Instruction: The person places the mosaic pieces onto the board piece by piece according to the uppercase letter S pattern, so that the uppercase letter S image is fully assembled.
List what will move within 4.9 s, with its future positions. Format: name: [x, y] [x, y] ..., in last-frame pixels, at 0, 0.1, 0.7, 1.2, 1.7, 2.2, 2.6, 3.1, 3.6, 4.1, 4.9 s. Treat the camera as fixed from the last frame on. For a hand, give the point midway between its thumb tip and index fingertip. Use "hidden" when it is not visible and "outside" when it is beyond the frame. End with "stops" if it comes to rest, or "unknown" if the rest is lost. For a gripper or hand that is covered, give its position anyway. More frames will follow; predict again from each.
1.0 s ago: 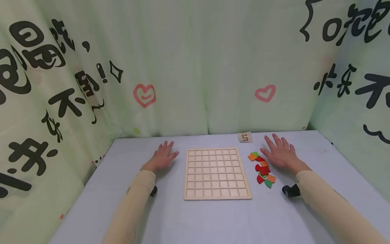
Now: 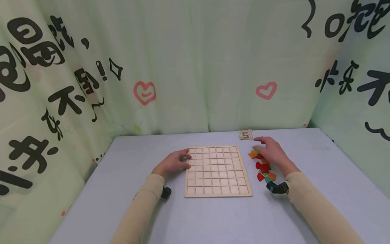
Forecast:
red quarter-circle mosaic piece: [260, 157] [260, 157] [260, 157] [259, 154] [258, 153] [258, 153] [260, 151] [260, 149] [249, 146] [231, 150] [217, 151]
right hand: [258, 143] [259, 146] [262, 155] [261, 154] [259, 154] [261, 152] [261, 152] [260, 150] [250, 147] [233, 150] [219, 151]

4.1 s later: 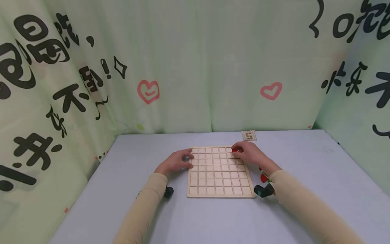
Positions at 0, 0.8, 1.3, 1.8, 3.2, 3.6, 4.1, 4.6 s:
red quarter-circle mosaic piece: [235, 150] [220, 151] [215, 153] [213, 153] [212, 154] [211, 155] stops
right hand: [237, 151] [222, 151] [217, 153] [215, 154] stops

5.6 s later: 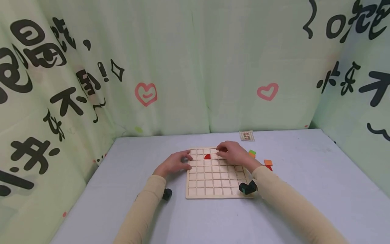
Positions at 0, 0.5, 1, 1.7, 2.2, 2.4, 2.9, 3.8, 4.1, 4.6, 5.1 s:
orange square mosaic piece: [253, 156] [253, 156] [253, 156] [250, 155] [250, 155] [250, 154] [246, 152] [232, 156] [226, 156] [219, 155] [215, 156]
right hand: [222, 151] [243, 154] [254, 154] [252, 155] [253, 154] [253, 154] [249, 152] [235, 155] [229, 155] [222, 154] [219, 155]

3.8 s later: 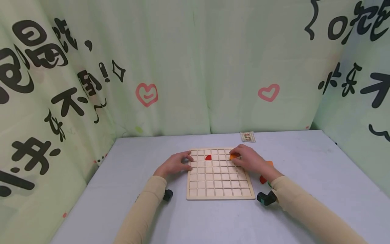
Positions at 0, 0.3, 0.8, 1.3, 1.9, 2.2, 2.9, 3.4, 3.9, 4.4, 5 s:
orange square mosaic piece: [233, 157] [227, 157] [220, 156] [216, 157] stops
right hand: [236, 156] [230, 156] [223, 155] [220, 156] [219, 156] [219, 156] [219, 156] [224, 154] [244, 154] [258, 162] [262, 168]

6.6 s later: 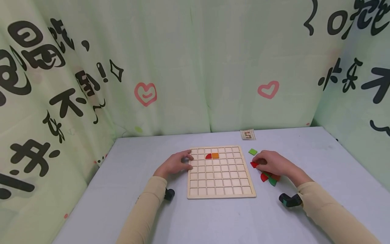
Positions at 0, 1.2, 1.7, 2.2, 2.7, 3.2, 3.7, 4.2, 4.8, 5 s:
red quarter-circle mosaic piece: [255, 164] [245, 155] [235, 152] [228, 154] [224, 154] stops
right hand: [258, 164] [247, 156] [237, 152] [230, 154] [227, 154] [226, 154] [225, 155] [225, 155] [226, 153] [230, 152]

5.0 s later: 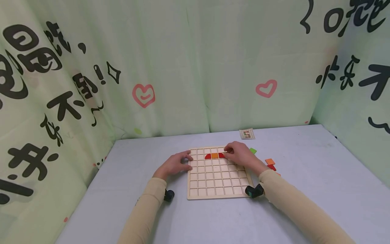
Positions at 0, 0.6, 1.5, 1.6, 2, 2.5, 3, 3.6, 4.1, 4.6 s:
light green square mosaic piece: [254, 150] [251, 150] [252, 150] [252, 151] [252, 151] [253, 151] [253, 150] [249, 148] [241, 149] [224, 156]
right hand: [229, 152] [253, 150] [257, 150] [257, 151] [256, 151] [256, 152] [257, 149] [253, 148] [244, 148] [228, 156]

